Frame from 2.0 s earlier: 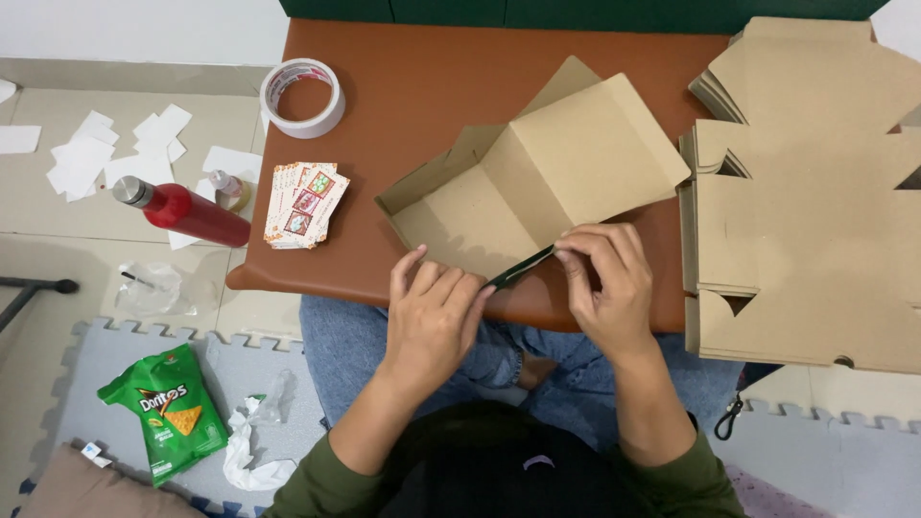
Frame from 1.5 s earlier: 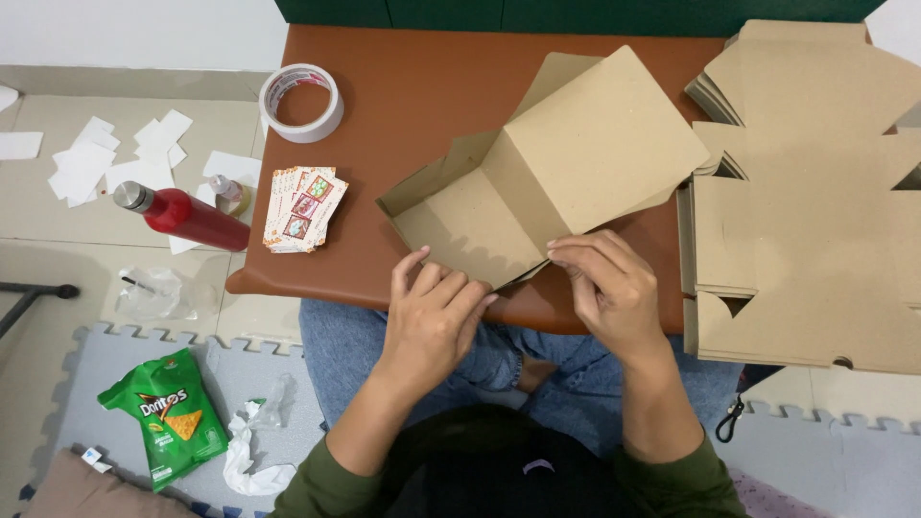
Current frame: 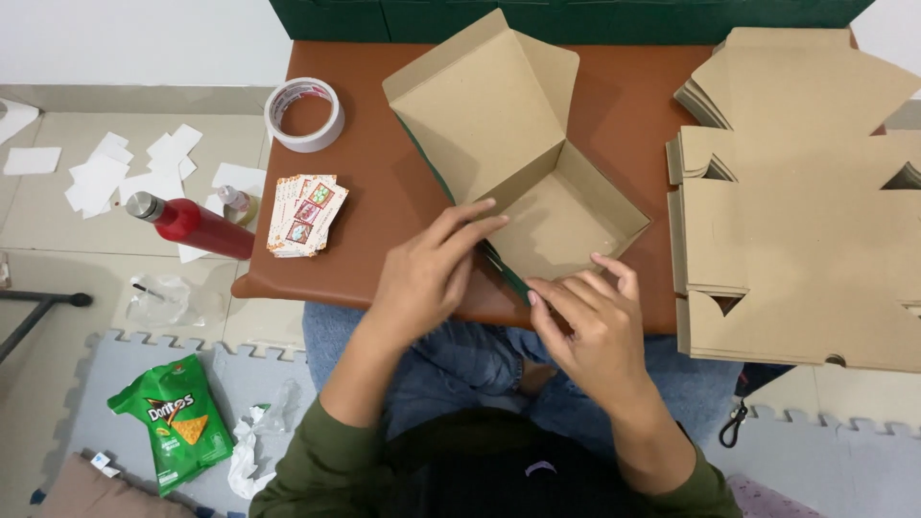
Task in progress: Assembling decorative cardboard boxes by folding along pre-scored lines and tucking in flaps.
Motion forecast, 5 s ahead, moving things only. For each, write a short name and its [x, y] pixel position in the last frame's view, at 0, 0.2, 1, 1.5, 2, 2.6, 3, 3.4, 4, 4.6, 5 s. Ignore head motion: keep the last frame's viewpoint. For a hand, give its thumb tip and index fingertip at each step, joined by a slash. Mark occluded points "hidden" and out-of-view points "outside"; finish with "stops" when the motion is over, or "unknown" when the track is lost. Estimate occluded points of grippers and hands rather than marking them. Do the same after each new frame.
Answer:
green and kraft cardboard box: [530, 199] [523, 196] [521, 194] [521, 194] [526, 196] [508, 191] stops
small printed card: [309, 213] [309, 213] [309, 213] [309, 213] [309, 213] [309, 213] [309, 213] [305, 206] [318, 197] [524, 239] [514, 212]
left hand: [467, 248]/[501, 234] [440, 229]/[454, 218] [460, 226]/[465, 219] [478, 236]/[488, 238] [486, 243]/[506, 236] [470, 283]/[456, 266] [328, 223]/[297, 204] [309, 217]/[302, 215] [316, 219]/[318, 209] [486, 247]/[486, 250] [487, 211]/[491, 219]
right hand: [533, 293]/[526, 283] [532, 290]/[529, 285] [537, 280]/[532, 278] [531, 287]/[524, 285] [516, 286]/[515, 277] [577, 278]/[556, 261] [568, 286]/[552, 266] [565, 284]/[549, 266] [551, 279]/[540, 259] [557, 255]/[549, 253] [523, 188]/[542, 213]

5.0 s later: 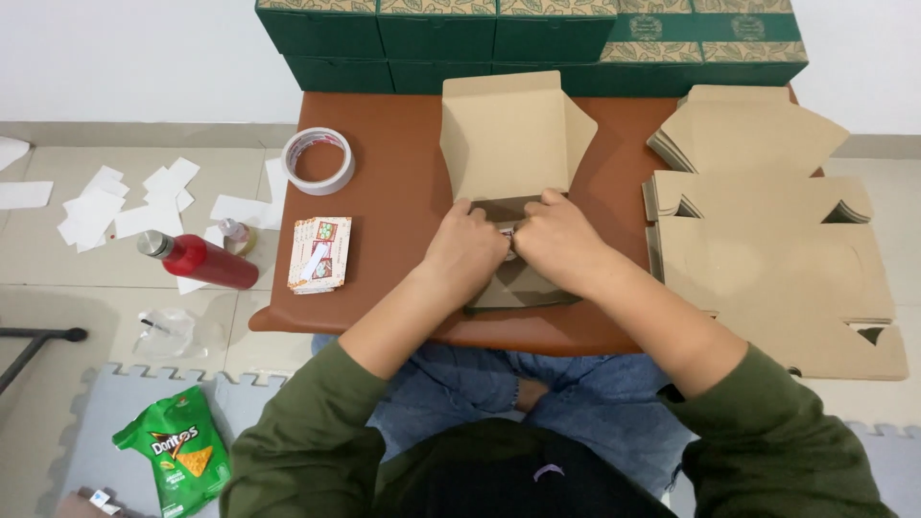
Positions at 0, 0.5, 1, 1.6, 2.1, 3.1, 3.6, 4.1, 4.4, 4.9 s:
left hand: [482, 240]/[486, 247] [473, 262]/[472, 262] [480, 260]/[478, 257] [436, 141]/[420, 125] [411, 176]/[406, 167] [439, 223]/[450, 188] [435, 252]/[445, 204] [437, 250]/[446, 200] [439, 259]/[441, 207] [449, 275]/[444, 241]
right hand: [516, 218]/[534, 241] [512, 240]/[533, 258] [516, 249]/[535, 260] [594, 131]/[602, 97] [614, 168]/[619, 125] [590, 228]/[577, 188] [575, 255]/[560, 212] [571, 261]/[555, 218] [570, 262]/[555, 221] [567, 278]/[568, 243]

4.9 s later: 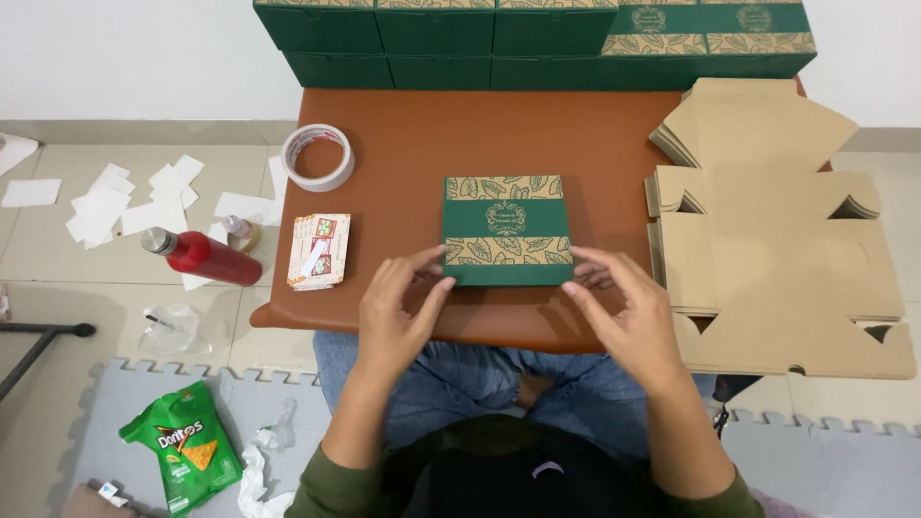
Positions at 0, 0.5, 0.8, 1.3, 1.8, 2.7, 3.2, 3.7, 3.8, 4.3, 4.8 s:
green and kraft cardboard box: [507, 230] [510, 234] [509, 233] [510, 234] [528, 223] [675, 27] outside outside stops
left hand: [449, 282]/[444, 247] [453, 281]/[456, 275] [449, 275]/[454, 275] [457, 280]/[461, 272] [467, 272]/[477, 254] [611, 63]/[614, 42] [614, 14]/[619, 17] [597, 171]/[602, 130] [565, 245]/[569, 202] [560, 298]/[572, 255] [659, 304]/[640, 235]
right hand: [568, 284]/[569, 249] [570, 280]/[561, 272] [567, 282]/[561, 273] [567, 281]/[561, 271] [584, 277]/[577, 266] [727, 72]/[723, 46] [721, 33]/[715, 13] [658, 187]/[664, 132] [613, 273]/[609, 223] [570, 327]/[574, 279] [656, 333]/[693, 293]

